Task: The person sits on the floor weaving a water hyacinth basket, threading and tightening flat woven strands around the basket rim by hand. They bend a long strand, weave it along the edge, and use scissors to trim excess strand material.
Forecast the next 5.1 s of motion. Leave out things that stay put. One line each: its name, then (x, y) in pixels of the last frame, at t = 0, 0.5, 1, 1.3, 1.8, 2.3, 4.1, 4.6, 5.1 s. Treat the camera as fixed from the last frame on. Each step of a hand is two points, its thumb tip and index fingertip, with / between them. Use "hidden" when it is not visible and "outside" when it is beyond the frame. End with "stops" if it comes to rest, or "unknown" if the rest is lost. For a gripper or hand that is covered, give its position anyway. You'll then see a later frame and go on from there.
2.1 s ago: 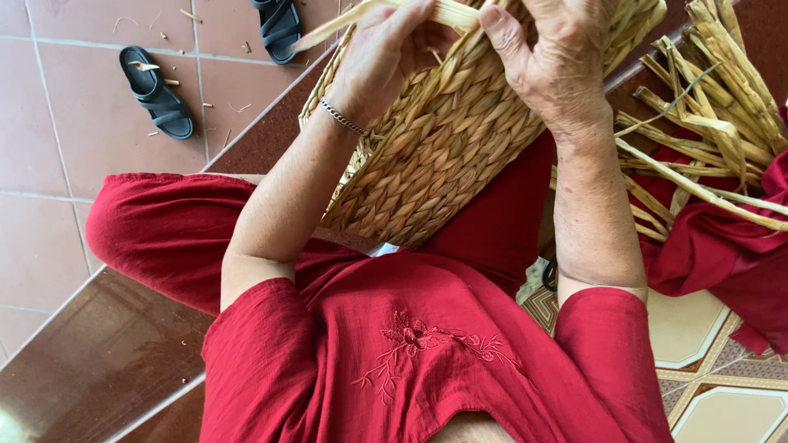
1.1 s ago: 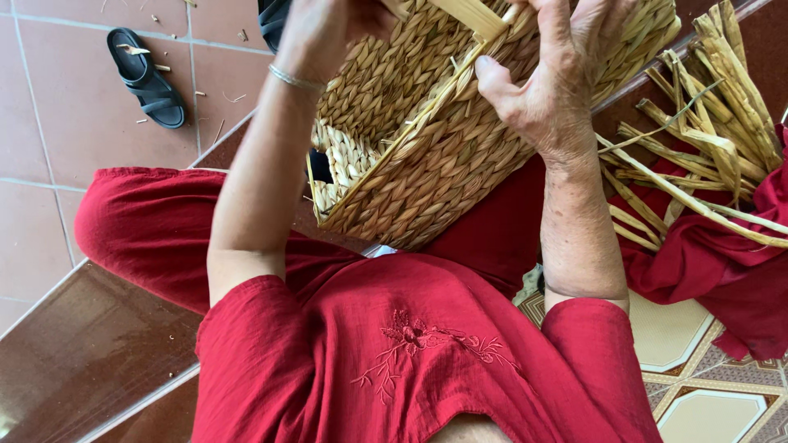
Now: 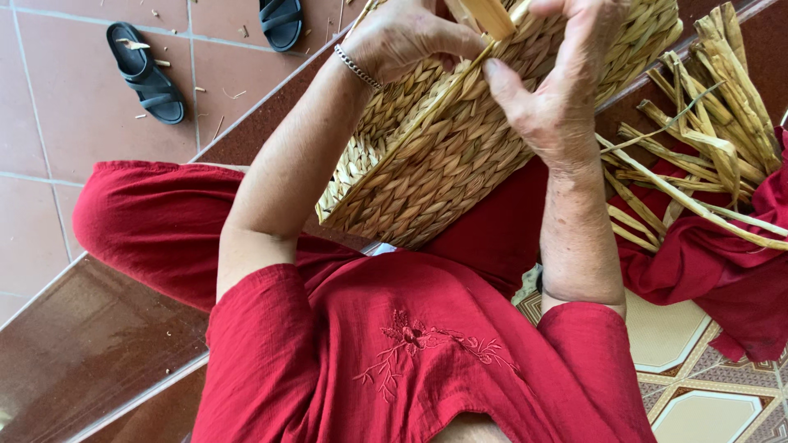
flat water hyacinth strand: (474, 7) (461, 3) (501, 96) (507, 120) (490, 127) (494, 147) (439, 8) (432, 3) (431, 8)
left hand: (482, 45)/(490, 31) (470, 31)/(478, 20) (474, 32)/(483, 29) (478, 49)/(486, 33) (474, 42)/(488, 21) (474, 59)/(472, 41) outside outside/(408, 13) (460, 47)/(468, 33)
right hand: (489, 62)/(544, 7) (487, 69)/(502, 58) (544, 165)/(554, 171) (548, 205)/(549, 202) (496, 146)/(505, 129) (492, 154)/(495, 166) (486, 56)/(498, 24) (490, 62)/(505, 29) (490, 65)/(505, 28)

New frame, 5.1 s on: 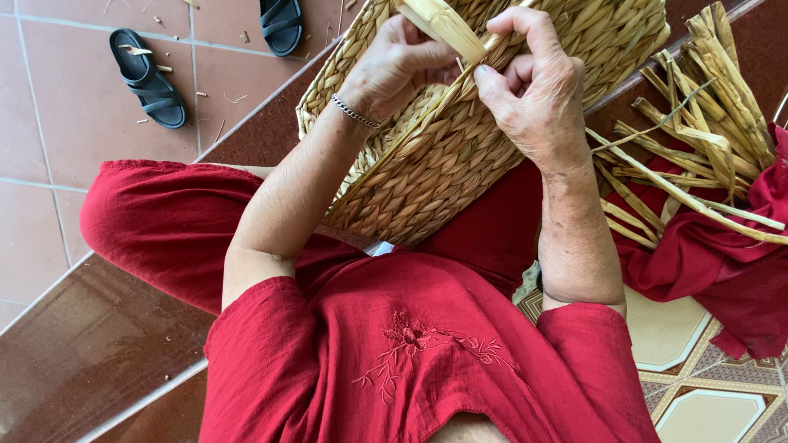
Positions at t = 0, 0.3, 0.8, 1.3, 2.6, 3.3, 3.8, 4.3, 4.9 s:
flat water hyacinth strand: (425, 12) (437, 9) (433, 11) (434, 15) (456, 130) (453, 149) (459, 161) (420, 151) (410, 34)
left hand: (454, 50)/(461, 37) (464, 57)/(471, 39) (460, 47)/(472, 34) (449, 88)/(464, 57) (450, 75)/(456, 46) (454, 96)/(436, 99) (456, 91)/(441, 91) (457, 98)/(455, 55) (392, 12)/(396, 16)
right hand: (483, 67)/(497, 30) (484, 69)/(500, 28) (481, 68)/(489, 61) (487, 70)/(488, 80) (457, 156)/(462, 153) (446, 162)/(453, 178) (448, 182)/(459, 200) (420, 184)/(434, 194) (463, 67)/(474, 32)

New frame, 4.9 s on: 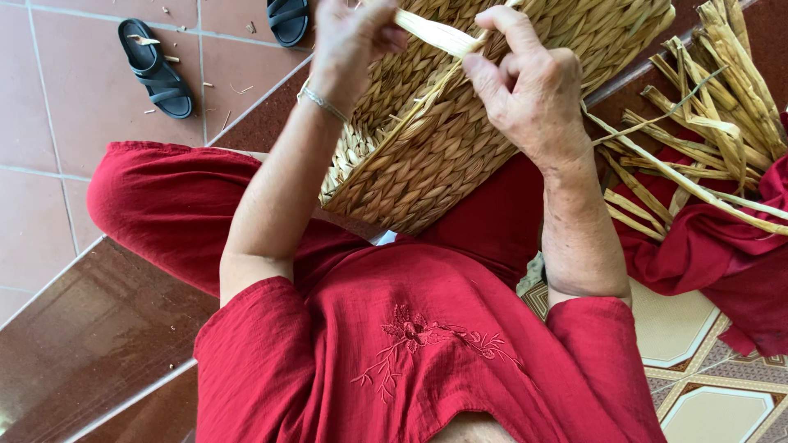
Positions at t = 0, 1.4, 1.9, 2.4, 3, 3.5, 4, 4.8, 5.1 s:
flat water hyacinth strand: (412, 22) (421, 22) (423, 22) (422, 23) (421, 27) (460, 60) (461, 78) (456, 82) (453, 121)
left hand: outside/(398, 4) (450, 64)/(454, 48) (454, 62)/(457, 50) (454, 63)/(463, 57) (451, 62)/(460, 60) (453, 59)/(463, 57) (448, 61)/(457, 51) (449, 87)/(439, 49) (449, 80)/(443, 69)
right hand: (467, 54)/(478, 18) (470, 90)/(467, 77) (471, 96)/(471, 85) (466, 83)/(486, 74) (474, 73)/(481, 79) (485, 125)/(490, 127) (490, 144)/(483, 149) (457, 138)/(460, 156) (440, 191)/(446, 204)

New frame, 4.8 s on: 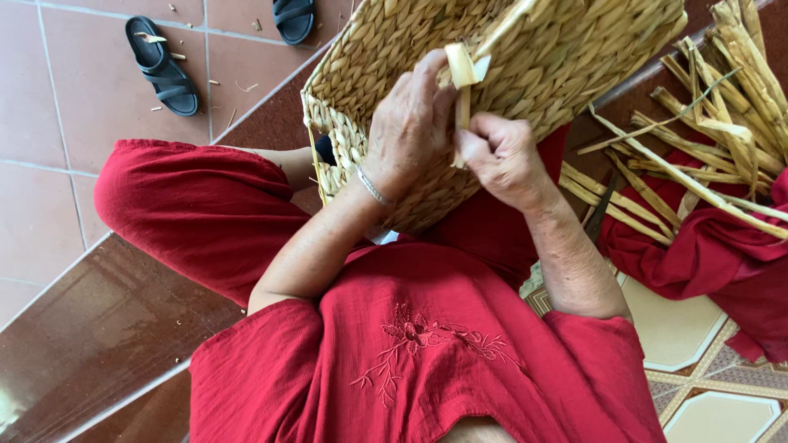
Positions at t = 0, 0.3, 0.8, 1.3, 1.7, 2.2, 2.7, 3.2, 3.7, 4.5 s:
woven water hyacinth basket: (478, 94) (476, 92) (480, 91) (482, 87) (475, 76) (468, 89) (468, 95) (465, 92) (471, 91) (465, 93)
flat water hyacinth strand: (462, 80) (458, 120) (457, 148) (466, 154) (393, 78) (412, 18) (414, 28) (416, 28) (427, 37) (423, 40)
left hand: (455, 86)/(445, 47) (455, 78)/(449, 67) (464, 83)/(466, 63) (449, 83)/(461, 36) (452, 48)/(445, 41) (416, 14)/(412, 7) (394, 26)/(390, 10) (392, 22)/(411, 46) (444, 82)/(443, 72) (452, 74)/(458, 64)
right hand: (462, 137)/(465, 155) (445, 191)/(451, 203) (440, 220)/(451, 229) (458, 221)/(466, 238) (456, 122)/(457, 125) (481, 68)/(480, 55) (487, 88)/(478, 75) (462, 102)/(477, 74) (467, 99)/(488, 85) (463, 99)/(471, 88)

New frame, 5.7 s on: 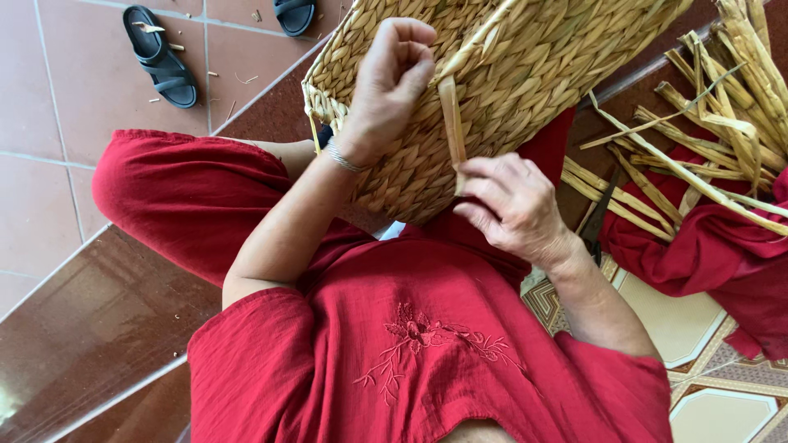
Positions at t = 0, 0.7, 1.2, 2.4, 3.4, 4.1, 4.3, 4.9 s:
woven water hyacinth basket: (470, 84) (455, 117) (457, 107) (461, 77) (461, 84) (462, 84) (462, 82) (466, 89)
flat water hyacinth strand: (453, 129) (428, 147) (423, 154) (432, 97) (435, 110) (436, 107) (437, 103) (432, 83)
black scissors: (596, 224) (596, 224) (596, 224) (545, 125) (515, 105) (504, 89) (534, 97) (602, 220)
left hand: (432, 59)/(429, 38) (446, 83)/(435, 89) (452, 51)/(450, 60) outside outside/(453, 10) outside/(456, 13) outside/(451, 10) (414, 48)/(418, 1)
right hand: (459, 201)/(470, 186) (422, 165)/(437, 184) (520, 198)/(515, 208) (516, 170)/(563, 132) (493, 139)/(516, 97) (479, 121)/(516, 68) (509, 126)/(533, 84) (577, 223)/(612, 219)

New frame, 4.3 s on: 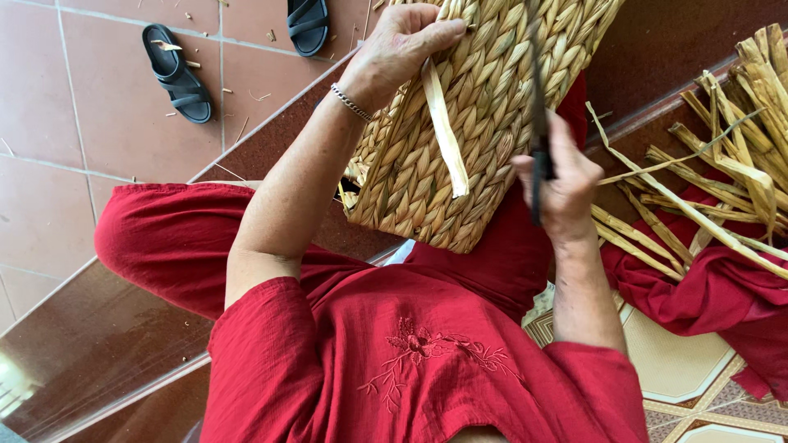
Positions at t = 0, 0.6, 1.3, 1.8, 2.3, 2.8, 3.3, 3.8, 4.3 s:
woven water hyacinth basket: (470, 108) (473, 120) (453, 128) (459, 121) (466, 113) (479, 114) (479, 114) (481, 111) (488, 109)
flat water hyacinth strand: (445, 128) (439, 112) hidden hidden (420, 44) (433, 51) (435, 50) (452, 43) (470, 72)
black scissors: (540, 133) (611, 246) (607, 262) (614, 239) stops
left hand: (457, 22)/(461, 38) (422, 78)/(426, 35) (375, 32)/(383, 47) unknown
right hand: (517, 153)/(543, 112) (586, 246)/(623, 244) (588, 283)/(620, 267) (543, 145)/(550, 142) (465, 69)/(493, 64) (474, 74)/(497, 69) (476, 74)/(485, 72) (470, 78)/(476, 58) (494, 99)/(507, 106)

